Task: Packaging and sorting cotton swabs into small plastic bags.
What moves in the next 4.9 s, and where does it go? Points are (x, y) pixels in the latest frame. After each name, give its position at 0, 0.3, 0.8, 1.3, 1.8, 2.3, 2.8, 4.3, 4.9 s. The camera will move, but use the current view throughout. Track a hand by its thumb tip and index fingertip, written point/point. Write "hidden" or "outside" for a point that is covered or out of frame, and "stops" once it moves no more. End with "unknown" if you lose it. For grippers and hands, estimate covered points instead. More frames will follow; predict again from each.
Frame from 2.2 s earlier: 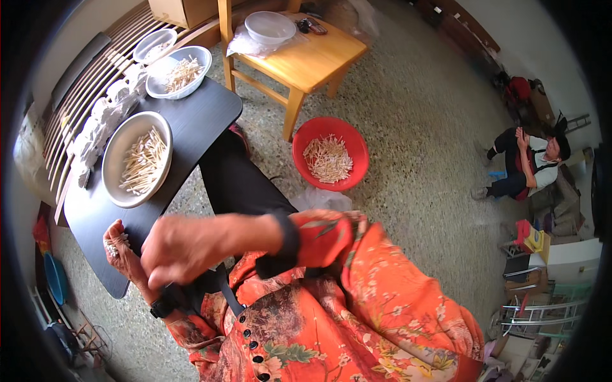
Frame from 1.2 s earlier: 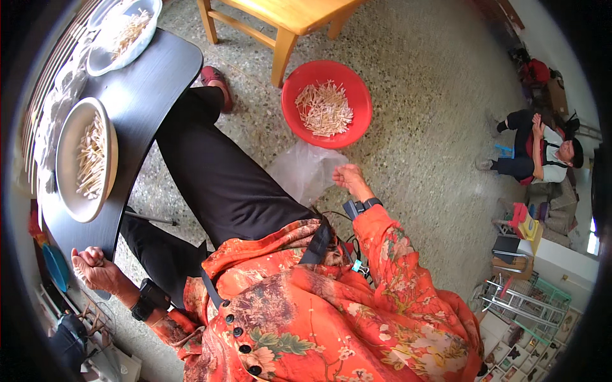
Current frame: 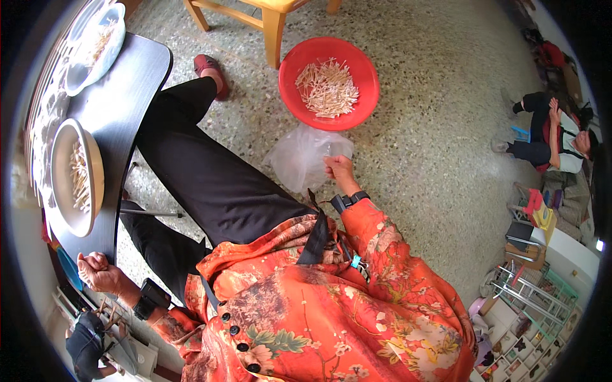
small clear zip bag: hidden (332, 160) (335, 165) (338, 136) (212, 154) (143, 278) (118, 282) (136, 265) (132, 268)
bunch of cotton swabs: hidden hidden hidden hidden hidden (130, 293) (137, 307) (146, 291) (149, 291)
left hand: (79, 261)/(81, 251) (79, 262)/(81, 252) (81, 259)/(83, 248) (83, 255)/(84, 245) (89, 267)/(91, 256) (139, 280)/(129, 263) (124, 292)/(130, 288) (140, 276)/(141, 274) (146, 277)/(145, 279)
right hand: (325, 159)/(327, 162) (335, 162)/(337, 164) (352, 161)/(352, 160) (357, 142)/(357, 141) (231, 124)/(226, 140) (125, 283)/(135, 280) (132, 281)/(125, 260) (137, 262)/(141, 262) (140, 268)/(148, 265)

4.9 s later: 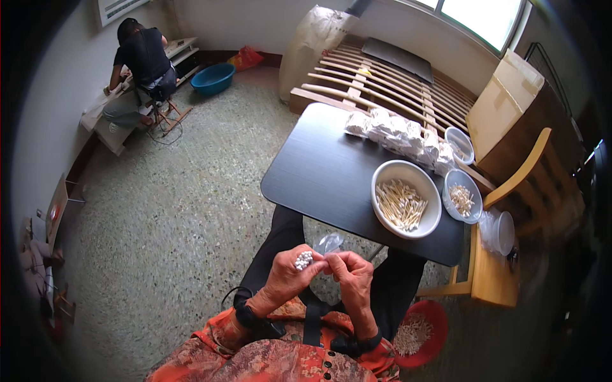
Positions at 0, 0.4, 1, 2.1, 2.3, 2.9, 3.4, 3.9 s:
small clear zip bag: (329, 245) (317, 241) (322, 253) (330, 267) hidden hidden hidden (331, 269)
bunch of cotton swabs: (303, 260) (284, 248) (297, 248) (320, 264) (320, 267) (325, 266) (339, 259) (354, 252)
left hand: (328, 263)/(322, 260) (307, 243)/(302, 244) (315, 248)/(309, 245) (327, 271)/(322, 231) (327, 274)/(318, 226) (329, 274)/(318, 224) (329, 274)/(323, 231) (326, 265)/(321, 261)
right hand: (332, 256)/(328, 260) (327, 256)/(331, 260) (329, 255)/(331, 263) (311, 277)/(323, 254) (311, 277)/(319, 258) (320, 266)/(322, 261) (320, 266)/(321, 263) (374, 250)/(370, 247)

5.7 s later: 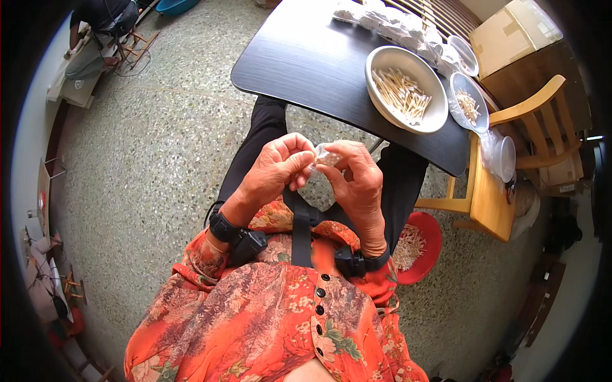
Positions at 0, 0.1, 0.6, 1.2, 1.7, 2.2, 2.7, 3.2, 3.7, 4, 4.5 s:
small clear zip bag: (323, 157) (325, 156) (324, 162) (329, 166) (338, 176) (327, 158) (325, 159) (324, 162) (332, 157) (329, 157) (324, 158)
bunch of cotton swabs: (323, 159) (324, 157) (322, 165) (330, 163) (328, 170) (318, 158) (317, 160) (311, 155) (325, 150) (323, 151) (316, 153)
left hand: (312, 153)/(311, 155) (310, 150)/(310, 154) (308, 157)/(308, 157) (306, 160)/(303, 158) (309, 153)/(320, 143) (299, 143)/(301, 143) (310, 159)/(307, 151) (315, 160)/(310, 143) (307, 163)/(304, 144) (301, 144)/(302, 137) (304, 148)/(307, 144)
right hand: (324, 165)/(332, 149) (326, 165)/(339, 146) (333, 158)/(335, 158) (340, 164)/(338, 158) (363, 167)/(360, 161) (349, 157)/(349, 143) (353, 153)/(349, 145) (327, 164)/(334, 143) (340, 154)/(343, 145) (339, 155)/(341, 145) (344, 153)/(336, 144)

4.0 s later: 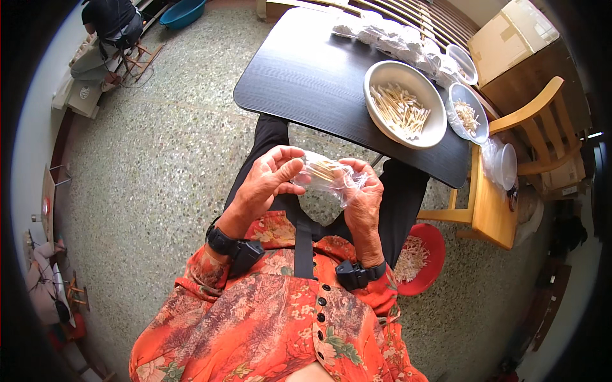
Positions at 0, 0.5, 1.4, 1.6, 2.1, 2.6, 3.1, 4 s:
small clear zip bag: (328, 176) (323, 177) (319, 158) (317, 122) (301, 88) stops
bunch of cotton swabs: (322, 170) (315, 172) (310, 151) (311, 114) (297, 85) stops
left hand: (301, 162)/(302, 155) (304, 165)/(308, 162) (293, 135)/(296, 132) (288, 102)/(290, 99) (262, 77)/(265, 68) (296, 101)/(297, 78) (300, 105)/(302, 82) (304, 122)/(299, 109)
right hand: (339, 171)/(341, 162) (344, 169)/(336, 161) (341, 162)/(341, 160) (340, 128)/(342, 118) (324, 99)/(325, 92) (323, 106)/(323, 99) (340, 159)/(335, 159) (362, 232)/(360, 216)

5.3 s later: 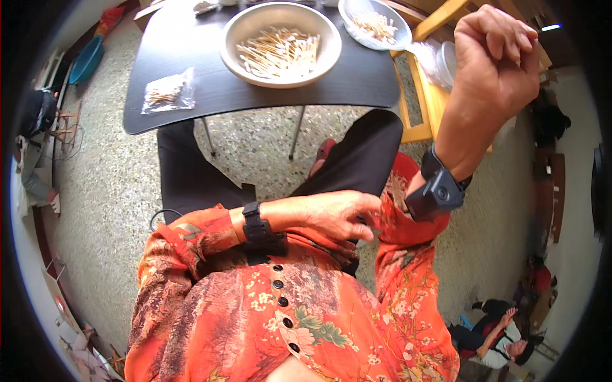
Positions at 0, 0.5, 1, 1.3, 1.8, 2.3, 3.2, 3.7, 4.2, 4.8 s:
beige bowl of cotton swabs: (280, 45) (280, 45) (282, 44) (274, 47) (265, 51) (266, 53) (265, 54) (261, 51) stops
left hand: (370, 239)/(386, 224) (335, 231)/(338, 223) (270, 98)/(267, 78) (253, 104)/(252, 85) (232, 108)/(226, 82) (243, 115)/(237, 97) (237, 106)/(232, 86) (229, 88)/(238, 74) (214, 90)/(226, 98) (222, 98)/(229, 103)
right hand: (542, 39)/(537, 39) (422, 23)/(398, 28) (336, 56)/(347, 56) (320, 65)/(338, 60) (314, 77)/(328, 70) (261, 90)/(259, 88) (298, 24)/(292, 21) (278, 58)/(274, 46) (291, 70)/(272, 59) (278, 79)/(264, 80)

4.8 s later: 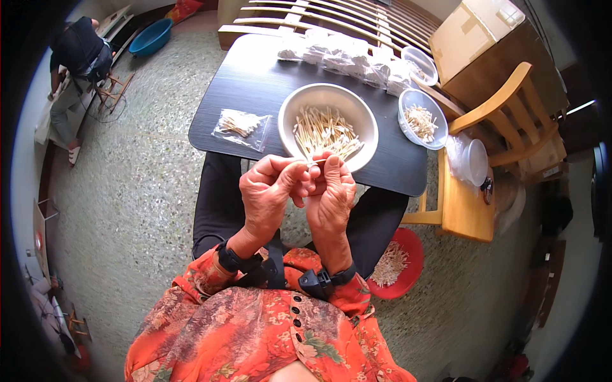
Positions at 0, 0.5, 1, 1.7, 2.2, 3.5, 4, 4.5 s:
single cotton swab: (315, 162) (309, 174) (307, 172) (284, 164) (262, 146) (276, 134) (288, 135) (270, 144)
single cotton swab: hidden hidden hidden hidden hidden (329, 143) (323, 145) (318, 138)
left hand: (296, 164)/(298, 167) (292, 176)/(288, 189) (291, 179)/(293, 177) (274, 162)/(285, 161) (263, 145)/(272, 149) (300, 134)/(303, 134) (313, 136)/(321, 138) (295, 135)/(304, 136)
right hand: (335, 159)/(324, 156) (334, 165)/(321, 170) (333, 162)/(316, 159) (321, 165)/(310, 155) (340, 139)/(342, 136) (334, 139)/(336, 144) (323, 153)/(323, 156) (326, 143)/(325, 133)

